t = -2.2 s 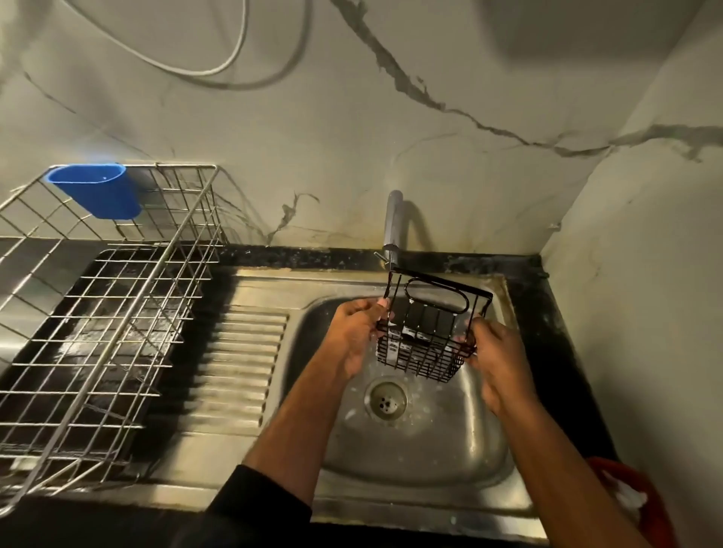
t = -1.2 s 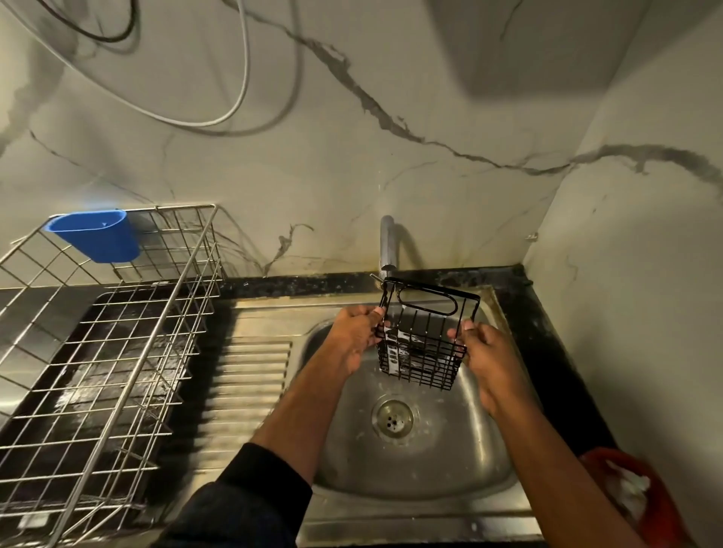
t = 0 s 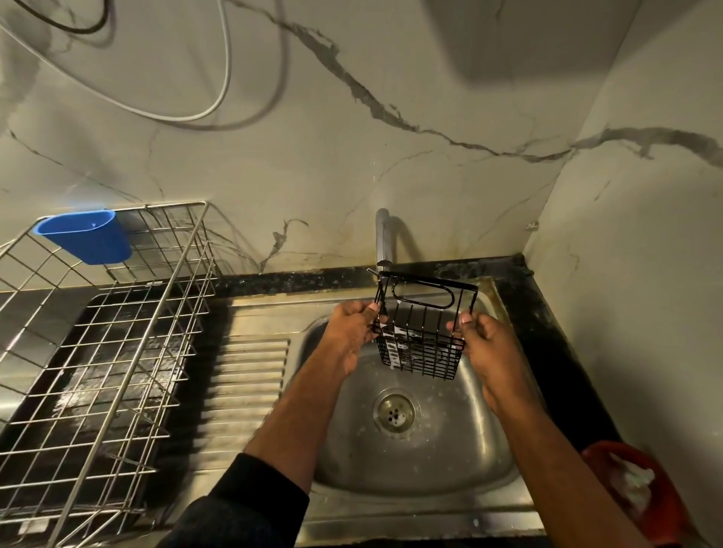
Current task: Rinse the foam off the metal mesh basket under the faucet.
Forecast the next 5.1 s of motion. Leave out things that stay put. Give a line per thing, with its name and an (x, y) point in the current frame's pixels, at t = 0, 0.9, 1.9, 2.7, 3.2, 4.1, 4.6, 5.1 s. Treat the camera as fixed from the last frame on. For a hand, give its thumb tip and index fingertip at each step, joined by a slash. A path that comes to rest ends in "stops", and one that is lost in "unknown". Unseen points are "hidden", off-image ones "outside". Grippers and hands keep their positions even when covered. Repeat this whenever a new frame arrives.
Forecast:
black wire mesh basket: (421, 328) (417, 321) (403, 331) (409, 357) (412, 362) (410, 373) stops
left hand: (376, 308)/(382, 308) (367, 321)/(378, 313) (349, 338)/(355, 321) (333, 332)/(360, 349) (362, 361)/(363, 365) (358, 361)/(361, 368) (362, 368)/(368, 354) (362, 372)/(368, 354)
right hand: (462, 313)/(451, 319) (453, 330)/(451, 320) (443, 341)/(439, 329) (454, 352)/(446, 333) (458, 368)/(445, 340) (447, 371)/(445, 346) stops

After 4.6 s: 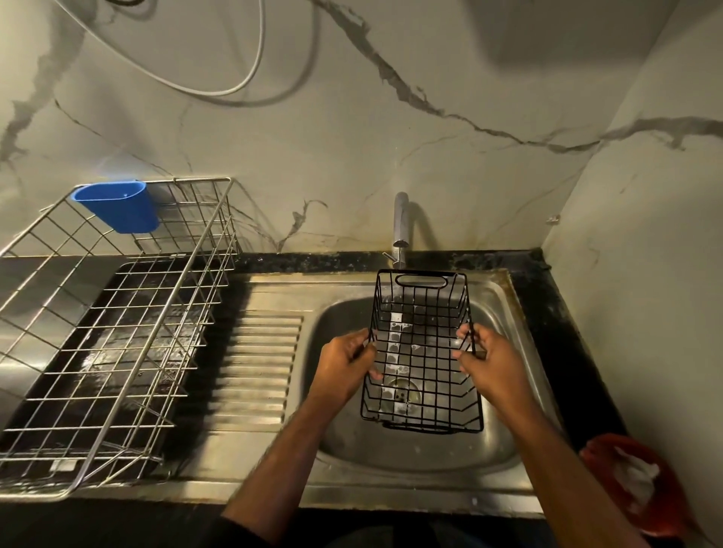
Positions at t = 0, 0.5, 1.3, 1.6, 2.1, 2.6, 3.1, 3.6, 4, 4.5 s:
black wire mesh basket: (421, 351) (423, 351) (406, 347) (405, 345) (416, 346) (417, 348) (399, 347) (391, 345) (385, 341) (384, 342)
left hand: (372, 344)/(380, 332) (372, 348)/(379, 332) (359, 350)/(364, 330) (357, 348)/(362, 329) (367, 350)/(364, 329) (368, 349)/(364, 330) (352, 349)/(354, 329) (343, 351)/(343, 334) (337, 346)/(337, 333) (338, 348)/(336, 334)
right hand: (455, 352)/(458, 329) (456, 351)/(460, 327) (439, 343)/(447, 315) (438, 342)/(443, 314) (452, 343)/(456, 316) (454, 344)/(461, 316) (434, 340)/(444, 312) (424, 335)/(434, 306) (418, 331)/(427, 302) (419, 332)/(429, 303)

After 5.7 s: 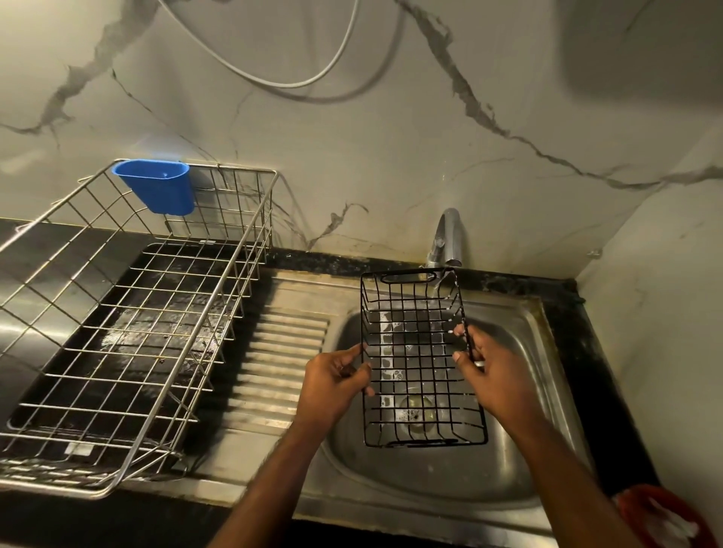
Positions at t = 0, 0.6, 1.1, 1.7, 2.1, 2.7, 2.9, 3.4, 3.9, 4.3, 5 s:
black wire mesh basket: (418, 358) (416, 357) (422, 359) (421, 356) (418, 355) (407, 339) (401, 337) (397, 326) (394, 318) stops
left hand: (369, 364)/(371, 353) (369, 365)/(375, 365) (375, 366)/(378, 354) (369, 372)/(370, 356) (378, 373)/(370, 352) (391, 375)/(377, 348) (386, 372)/(369, 349) (379, 370)/(366, 343) (370, 365)/(364, 339) (376, 367)/(368, 343) (376, 364)/(374, 338)
right hand: (455, 352)/(463, 321) (455, 350)/(463, 319) (460, 356)/(467, 325) (457, 352)/(462, 319) (453, 351)/(459, 318) (445, 328)/(444, 309) (441, 327)/(438, 310) (435, 320)/(431, 306) (435, 290)/(431, 287) (449, 273)/(436, 273) (434, 282)/(429, 285)

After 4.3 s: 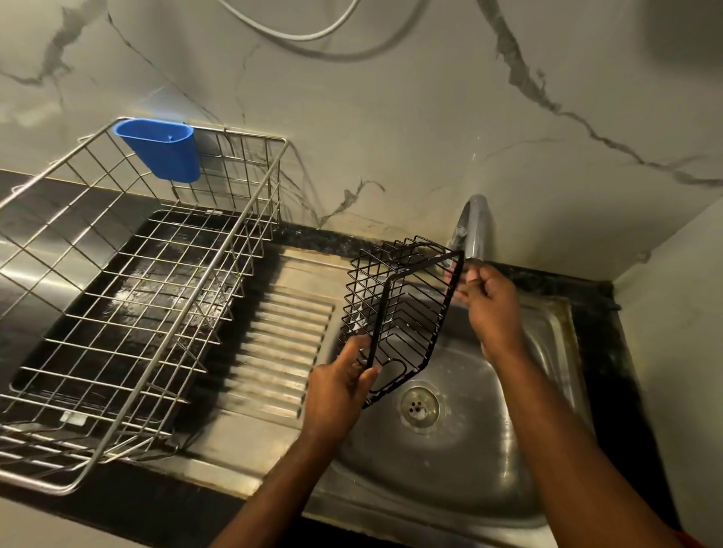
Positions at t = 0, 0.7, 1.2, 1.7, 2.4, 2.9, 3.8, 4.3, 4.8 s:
black wire mesh basket: (401, 316) (403, 315) (402, 320) (404, 312) (402, 308) (414, 328) (455, 350) (456, 361) (455, 372)
left hand: (376, 366)/(369, 341) (376, 365)/(376, 338) (377, 363)/(377, 339) (377, 362)/(370, 337) (374, 360)/(365, 339) (376, 352)/(367, 325) (393, 349)/(402, 340) (389, 331)/(387, 330) (394, 343)/(393, 367)
right hand: (468, 270)/(453, 270) (450, 278)/(444, 281) (457, 279)/(456, 289) (456, 284)/(456, 272) (452, 277)/(452, 263) (461, 278)/(459, 269) (529, 314)/(525, 298) (523, 324)/(535, 309) (521, 336)/(540, 312)

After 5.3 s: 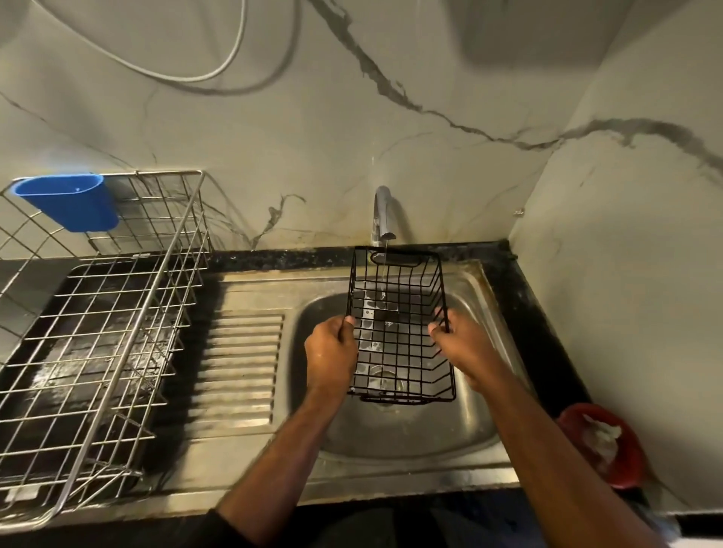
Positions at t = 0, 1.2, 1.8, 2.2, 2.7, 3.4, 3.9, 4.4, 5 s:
black wire mesh basket: (398, 325) (420, 326) (405, 332) (409, 329) (410, 319) (415, 302) (408, 306) (411, 300) (407, 294)
left hand: (348, 316)/(354, 334) (367, 319)/(374, 334) (362, 345)/(364, 330) (367, 356)/(368, 341) (366, 297)/(371, 303) (381, 288)/(383, 314) (370, 306)/(376, 308) (375, 301)/(378, 303) (370, 300)/(375, 299)
right hand: (429, 323)/(432, 313) (458, 316)/(461, 301) (439, 316)/(439, 325) (466, 293)/(452, 300) (466, 299)/(436, 313) (489, 269)/(455, 283) (435, 274)/(434, 282) (439, 271)/(438, 279) (432, 267)/(433, 278)

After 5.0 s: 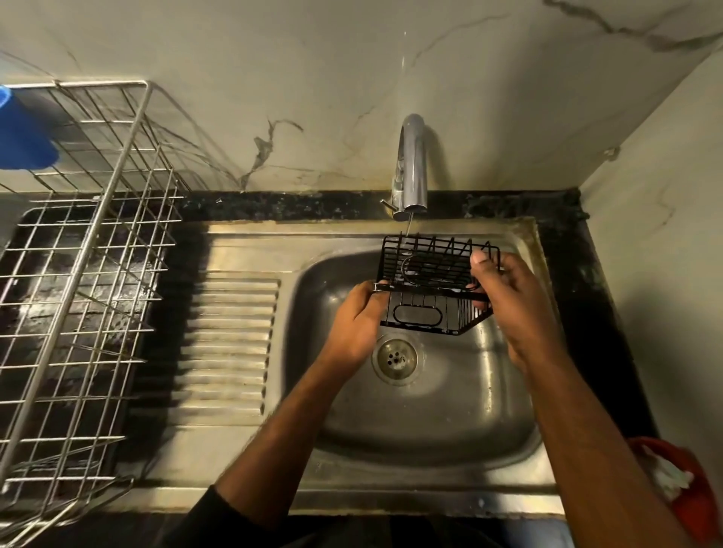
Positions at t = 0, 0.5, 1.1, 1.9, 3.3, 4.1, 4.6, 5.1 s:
black wire mesh basket: (435, 282) (433, 276) (430, 274) (422, 273) (438, 278) (464, 284) (459, 310) (466, 367)
left hand: (384, 286)/(391, 280) (381, 282)/(387, 274) (376, 280)/(384, 270) (368, 283)/(380, 274) (375, 274)/(391, 277) (395, 289)/(401, 273) (389, 344)/(406, 297) (432, 317)/(402, 304)
right hand: (476, 252)/(475, 262) (478, 246)/(474, 253) (476, 242)/(473, 245) (469, 244)/(463, 247) (508, 245)/(494, 241) (541, 247)/(515, 252) (501, 316)/(502, 305) (461, 409)/(478, 397)

